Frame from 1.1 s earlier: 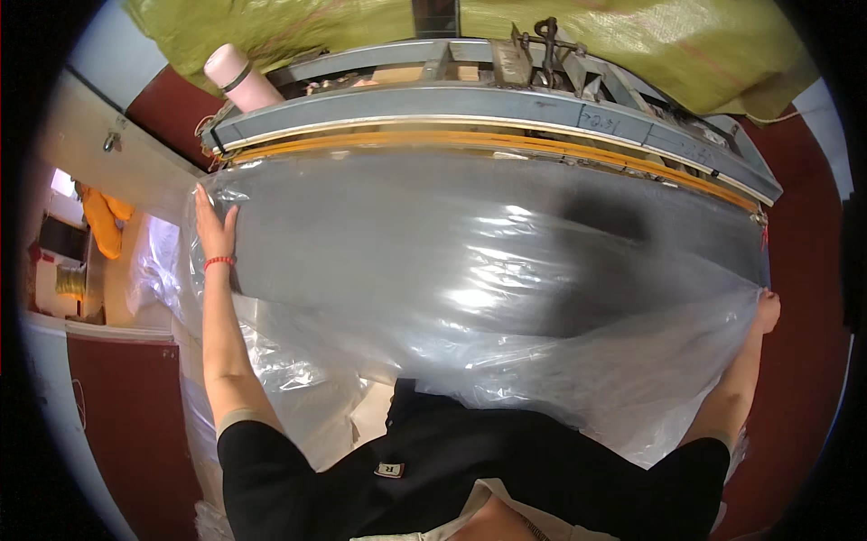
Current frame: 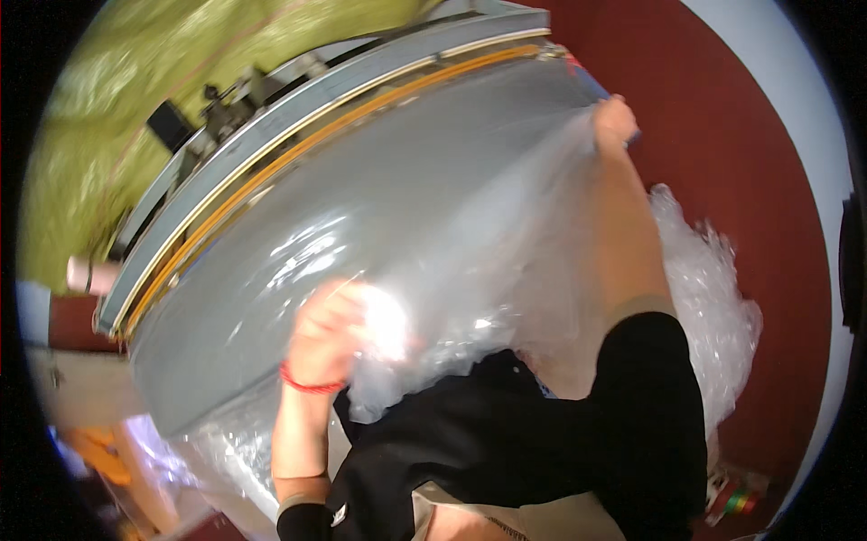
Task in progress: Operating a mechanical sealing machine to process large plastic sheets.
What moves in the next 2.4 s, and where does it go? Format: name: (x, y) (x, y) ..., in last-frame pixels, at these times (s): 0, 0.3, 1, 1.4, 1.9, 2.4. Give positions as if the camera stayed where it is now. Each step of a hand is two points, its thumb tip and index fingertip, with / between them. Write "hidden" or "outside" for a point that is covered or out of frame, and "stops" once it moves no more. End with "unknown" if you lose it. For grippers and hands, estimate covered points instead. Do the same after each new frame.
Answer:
large clear plastic sheet: (454, 284) (399, 275) (360, 313) (363, 303) (363, 298) (369, 273)
left hand: (355, 348)/(365, 295) (212, 366)/(238, 293) (260, 412)/(266, 414) (242, 309)/(218, 283) (202, 293)/(187, 285) (146, 305)/(154, 311)
right hand: (601, 99)/(611, 106) (606, 101)/(616, 105) (605, 100)/(615, 104) (605, 98)/(614, 103) (640, 98)/(637, 101) (611, 59)/(611, 72)

